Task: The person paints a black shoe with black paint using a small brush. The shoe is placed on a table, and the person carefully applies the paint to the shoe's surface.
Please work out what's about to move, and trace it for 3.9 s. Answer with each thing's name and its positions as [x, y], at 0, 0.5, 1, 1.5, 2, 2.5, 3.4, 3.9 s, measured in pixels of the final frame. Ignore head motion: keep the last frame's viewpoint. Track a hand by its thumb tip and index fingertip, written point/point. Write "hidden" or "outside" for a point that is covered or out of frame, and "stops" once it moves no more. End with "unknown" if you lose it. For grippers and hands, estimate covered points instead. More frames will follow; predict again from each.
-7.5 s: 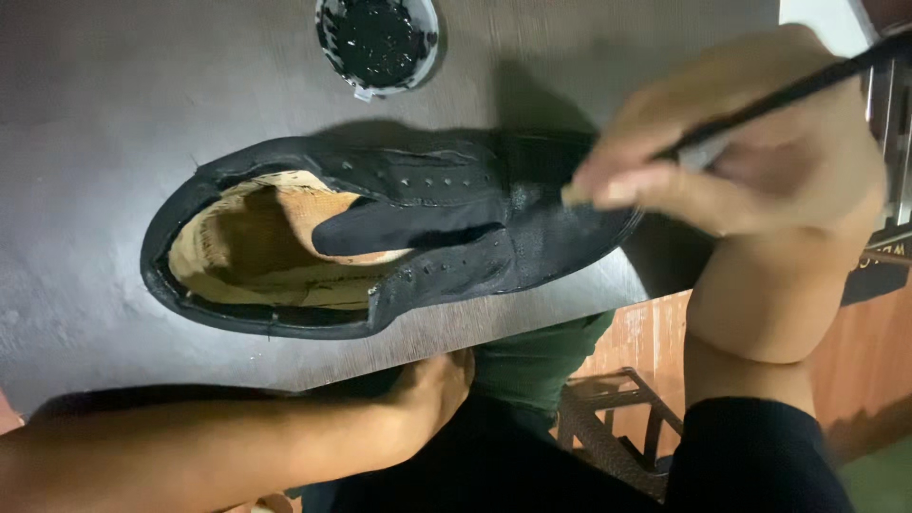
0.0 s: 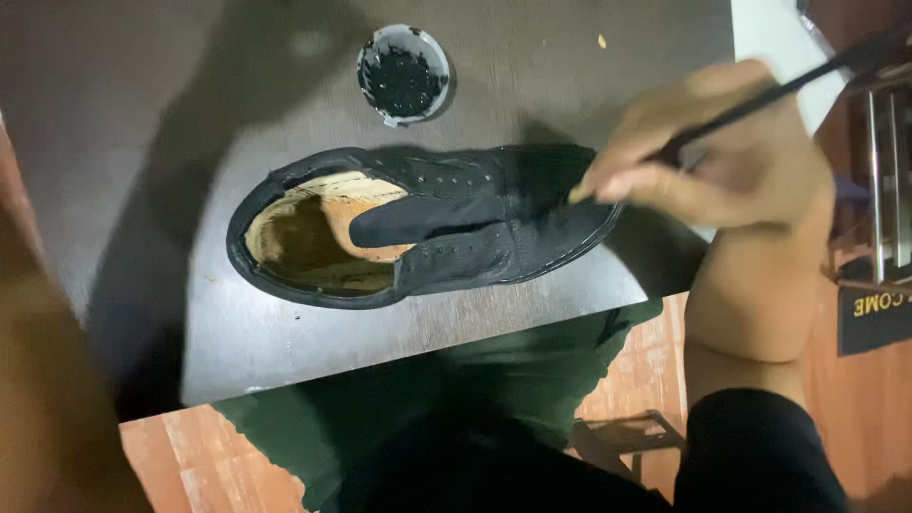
thin black-handled paintbrush: [712, 125] [692, 133] [720, 166] [720, 130] [719, 134] [738, 137] [729, 171] [730, 128]
right hand: [607, 194]/[589, 188] [583, 208]/[569, 186] [609, 221]/[606, 204] [592, 174]/[588, 169] [594, 156]/[594, 156] [615, 150]/[595, 153] [612, 236]/[600, 222] [589, 192]/[584, 186]

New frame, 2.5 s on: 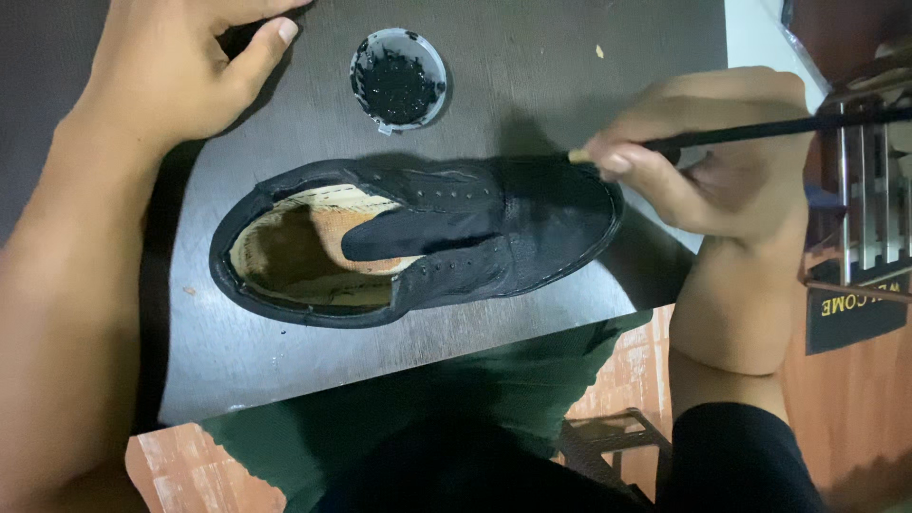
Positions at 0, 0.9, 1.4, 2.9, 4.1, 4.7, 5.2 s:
thin black-handled paintbrush: [724, 135] [716, 167] [716, 127] [714, 143] [720, 119] [731, 127] [729, 169]
right hand: [607, 148]/[587, 152] [604, 232]/[592, 219] [582, 190]/[576, 185] [583, 206]/[569, 197] [605, 178]/[595, 181] [608, 171]/[599, 173] [611, 235]/[595, 223]

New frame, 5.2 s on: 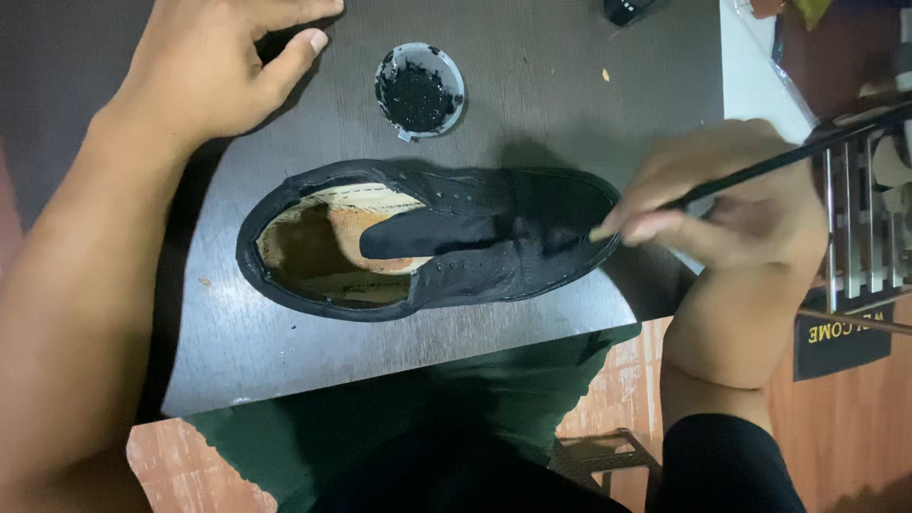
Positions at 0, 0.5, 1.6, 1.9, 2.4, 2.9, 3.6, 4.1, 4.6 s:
thin black-handled paintbrush: [730, 181] [715, 158] [727, 169] [730, 133] [731, 175] [719, 161] [729, 173] [718, 154] [732, 127]
right hand: [620, 239]/[605, 228] [612, 218]/[594, 209] [627, 221]/[603, 212] [622, 160]/[613, 163] [631, 231]/[607, 221] [616, 214]/[596, 211] [626, 227]/[611, 222] [615, 207]/[596, 202] [629, 156]/[621, 158]

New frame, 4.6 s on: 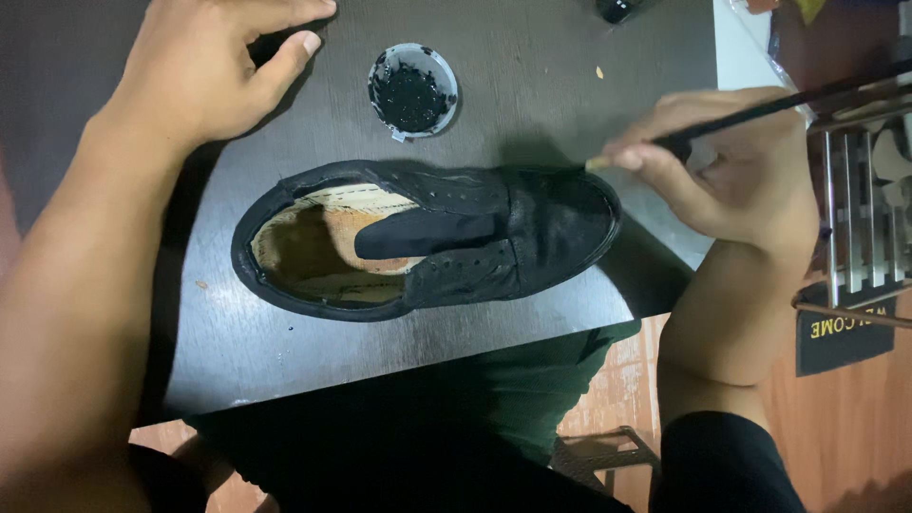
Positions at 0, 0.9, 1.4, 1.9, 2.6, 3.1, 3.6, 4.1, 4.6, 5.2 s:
thin black-handled paintbrush: [720, 123] [721, 170] [721, 123] [731, 139] [724, 123] [732, 134] [733, 159] [717, 161] [722, 129] [741, 159]
right hand: [618, 153]/[611, 156] [620, 227]/[600, 219] [616, 159]/[609, 159] [626, 176]/[617, 177] [623, 150]/[619, 152] [633, 170]/[621, 178] [637, 203]/[618, 204] [625, 217]/[603, 216] [628, 175]/[615, 177] [651, 205]/[632, 203]

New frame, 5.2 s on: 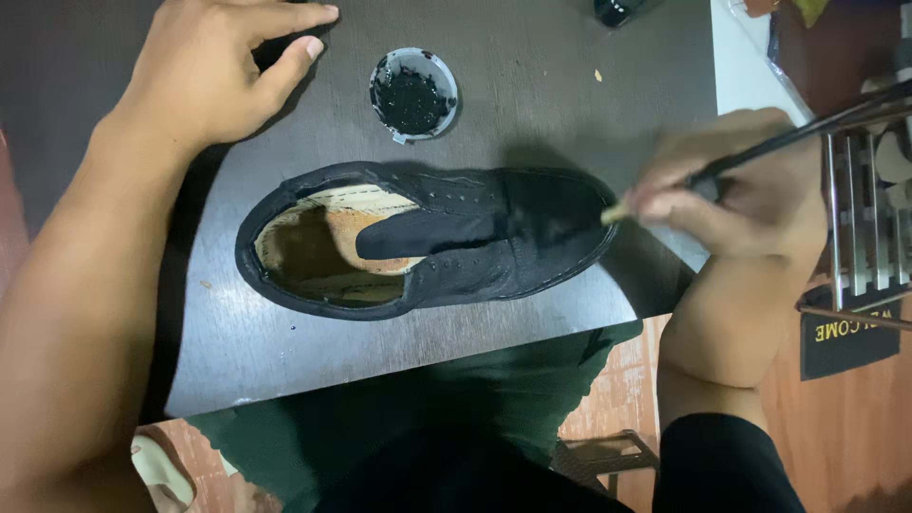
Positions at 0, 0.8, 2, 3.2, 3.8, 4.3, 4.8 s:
thin black-handled paintbrush: [734, 160] [737, 142] [731, 135] [727, 116] [742, 164] [717, 164] [715, 137]
right hand: [646, 205]/[628, 204] [643, 175]/[635, 182] [635, 173]/[624, 183] [632, 134]/[625, 145] [648, 218]/[641, 207] [626, 215]/[599, 215] [617, 185]/[608, 194]

